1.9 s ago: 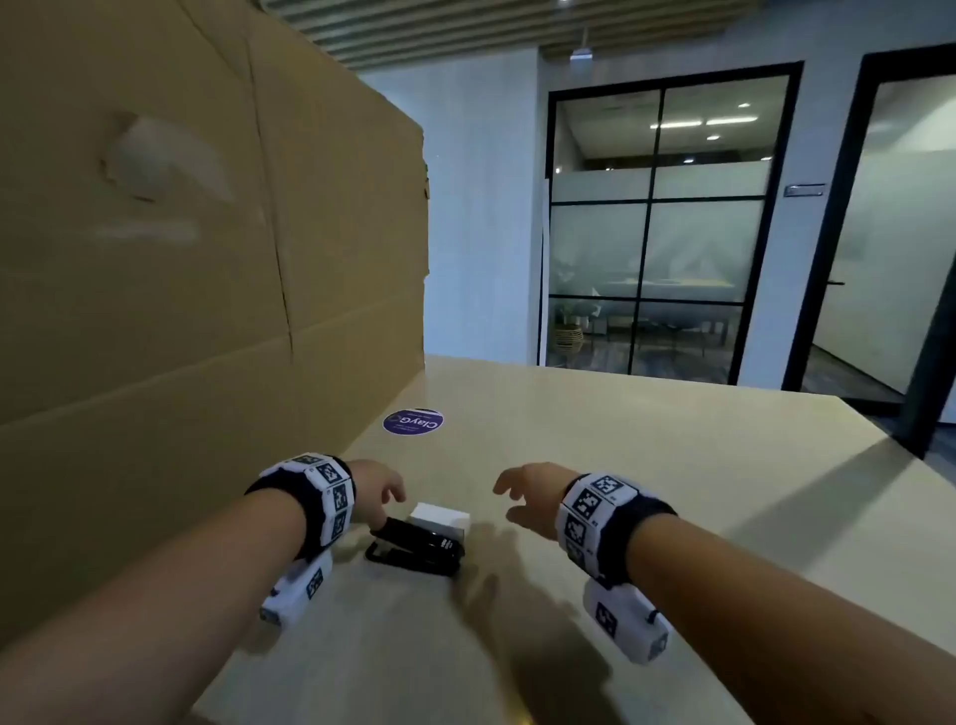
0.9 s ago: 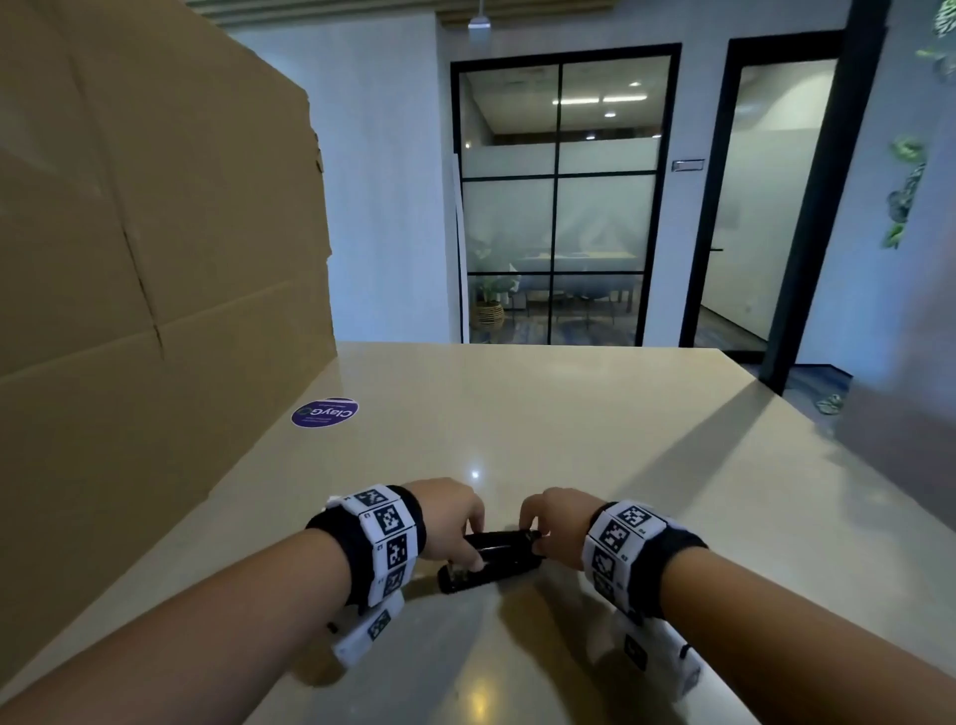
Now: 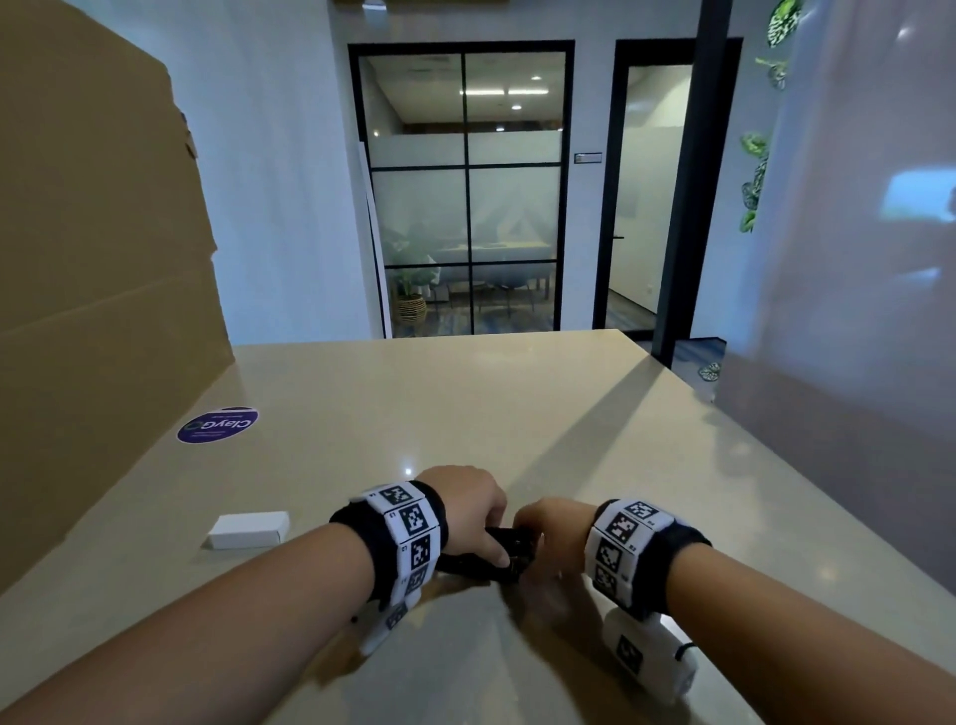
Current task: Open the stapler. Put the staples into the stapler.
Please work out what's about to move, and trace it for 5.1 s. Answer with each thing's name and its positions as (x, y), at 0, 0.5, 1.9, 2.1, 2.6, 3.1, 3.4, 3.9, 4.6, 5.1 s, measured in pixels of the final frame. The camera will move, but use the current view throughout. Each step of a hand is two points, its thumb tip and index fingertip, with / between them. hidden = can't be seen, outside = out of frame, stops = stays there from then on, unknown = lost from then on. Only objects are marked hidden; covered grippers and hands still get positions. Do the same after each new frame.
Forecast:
black stapler: (493, 556) (478, 548) (427, 567) (429, 565) (433, 567) (446, 566) stops
small white staple box: (249, 531) (249, 531) (249, 531) (261, 529) (362, 506) (466, 500) (467, 504) (470, 508) (474, 504) (477, 504)
left hand: (508, 559)/(488, 530) (492, 527)/(485, 508) (276, 492)/(298, 477) (236, 543)/(260, 505) (363, 519)/(376, 494) (466, 497)/(486, 466) (460, 498)/(485, 461) (462, 501)/(484, 464) (488, 497)/(476, 452) (488, 496)/(477, 459)
right hand: (531, 577)/(524, 556) (540, 567)/(529, 549) (536, 571)/(517, 542) (539, 571)/(518, 545) (546, 554)/(517, 543) (497, 497)/(481, 472) (482, 496)/(467, 472) (484, 493)/(482, 481) (470, 491)/(469, 481) (476, 473)/(491, 478)

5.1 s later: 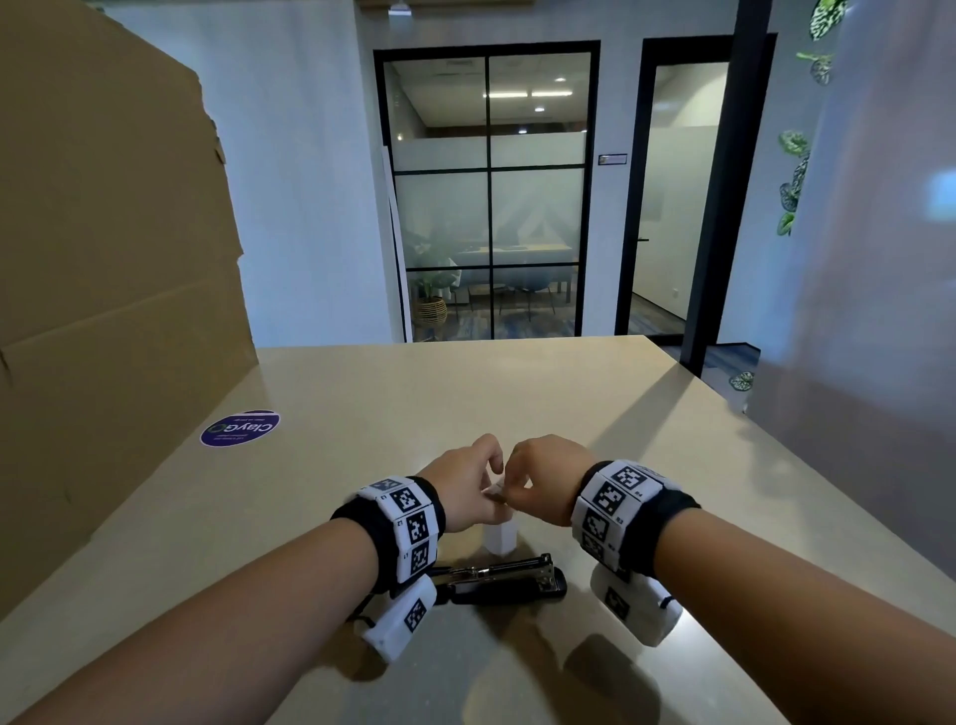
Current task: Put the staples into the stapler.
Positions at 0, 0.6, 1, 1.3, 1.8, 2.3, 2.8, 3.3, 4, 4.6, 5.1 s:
left hand: (510, 513)/(499, 474) (498, 517)/(500, 488) (492, 514)/(495, 496) (490, 517)/(480, 499) (490, 519)/(478, 501) (490, 521)/(480, 501) (491, 519)/(481, 500) (489, 519)/(479, 498) (492, 520)/(479, 483) (493, 513)/(487, 501) (492, 515)/(481, 479)
right hand: (498, 489)/(513, 494) (502, 499)/(501, 485) (515, 490)/(507, 478) (519, 498)/(490, 508) (508, 510)/(482, 505) (505, 512)/(495, 510) (487, 502)/(489, 502) (533, 439)/(518, 442) (500, 502)/(509, 487) (493, 503)/(503, 473) (489, 504)/(507, 497)

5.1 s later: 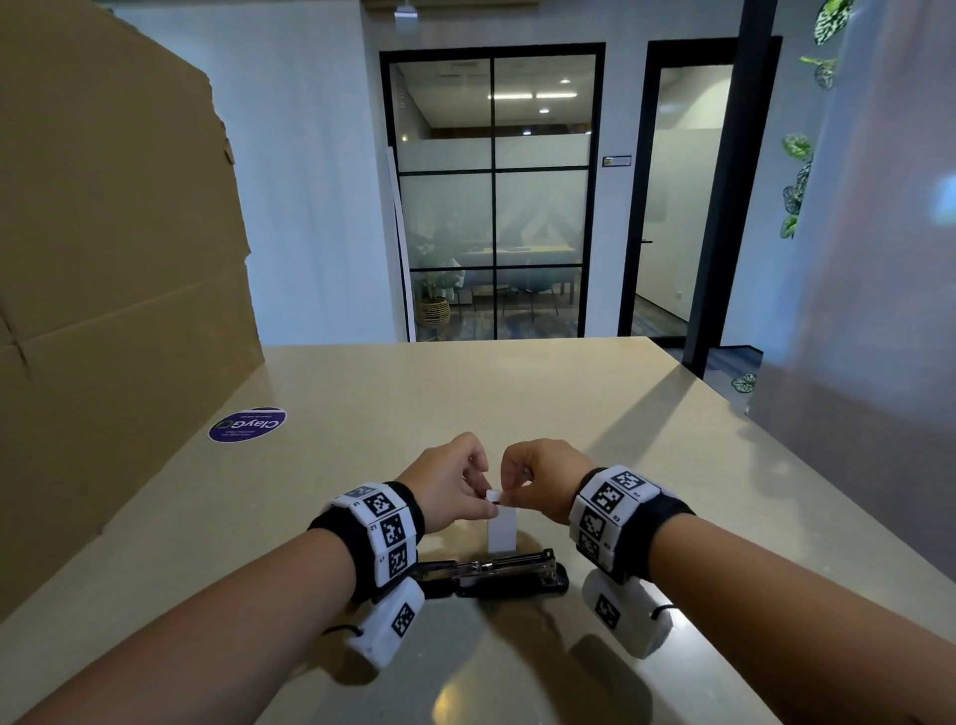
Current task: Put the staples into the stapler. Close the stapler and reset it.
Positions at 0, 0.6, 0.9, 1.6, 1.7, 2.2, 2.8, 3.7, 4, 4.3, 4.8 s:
left hand: (496, 510)/(485, 475) (494, 515)/(490, 495) (496, 511)/(494, 496) (471, 524)/(464, 498) (470, 521)/(462, 499) (459, 529)/(464, 503) (449, 524)/(464, 498) (451, 511)/(462, 502) (424, 573)/(441, 550) (428, 595)/(438, 570) (431, 593)/(443, 568)
right hand: (493, 499)/(511, 492) (503, 496)/(501, 497) (509, 495)/(501, 498) (501, 519)/(500, 505) (498, 519)/(500, 506) (499, 521)/(496, 511) (500, 517)/(496, 509) (500, 498)/(503, 479) (545, 510)/(535, 517) (540, 525)/(497, 516) (514, 560)/(476, 532)

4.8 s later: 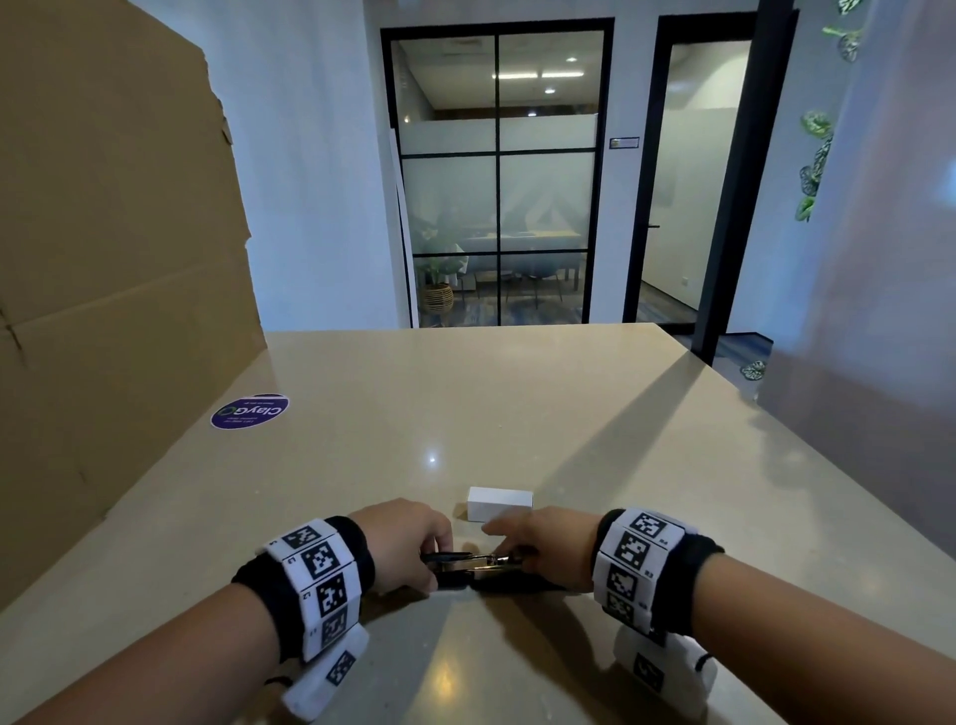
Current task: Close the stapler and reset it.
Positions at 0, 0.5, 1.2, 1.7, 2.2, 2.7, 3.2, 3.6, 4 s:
right hand: (521, 551)/(482, 522) (521, 552)/(486, 528) (534, 541)/(522, 542) (538, 536)/(518, 534) (557, 555)/(508, 553) (534, 540)/(514, 540) (533, 524)/(522, 507) (526, 539)/(506, 539) (523, 547)/(507, 551)

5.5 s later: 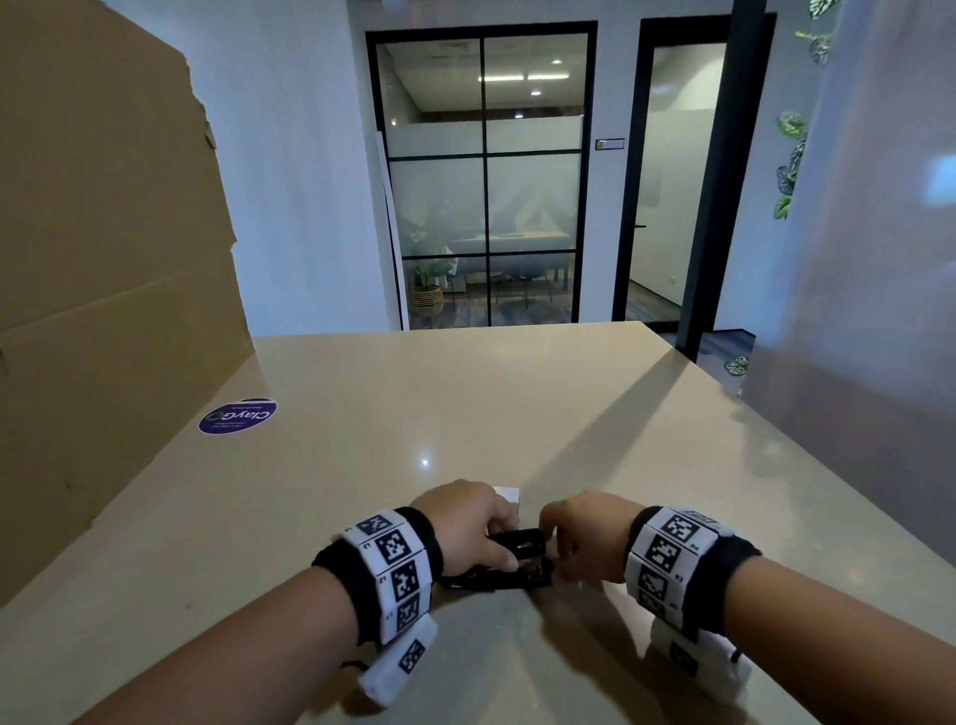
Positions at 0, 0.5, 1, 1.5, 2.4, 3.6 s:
black stapler: (505, 561) (509, 562) (492, 567) (493, 567) (432, 526) (243, 517)
small white staple box: (506, 498) (506, 498) (497, 503) (446, 513) (273, 569) (144, 562)
left hand: (515, 561)/(516, 545) (514, 564)/(513, 552) (472, 497)/(492, 473) (413, 496)/(436, 495) (285, 578)/(312, 551) (202, 572)/(231, 543)
right hand: (562, 565)/(542, 537) (533, 557)/(533, 534) (519, 559)/(505, 532) (521, 550)/(502, 536) (432, 546)/(416, 518) (309, 513)/(271, 500)

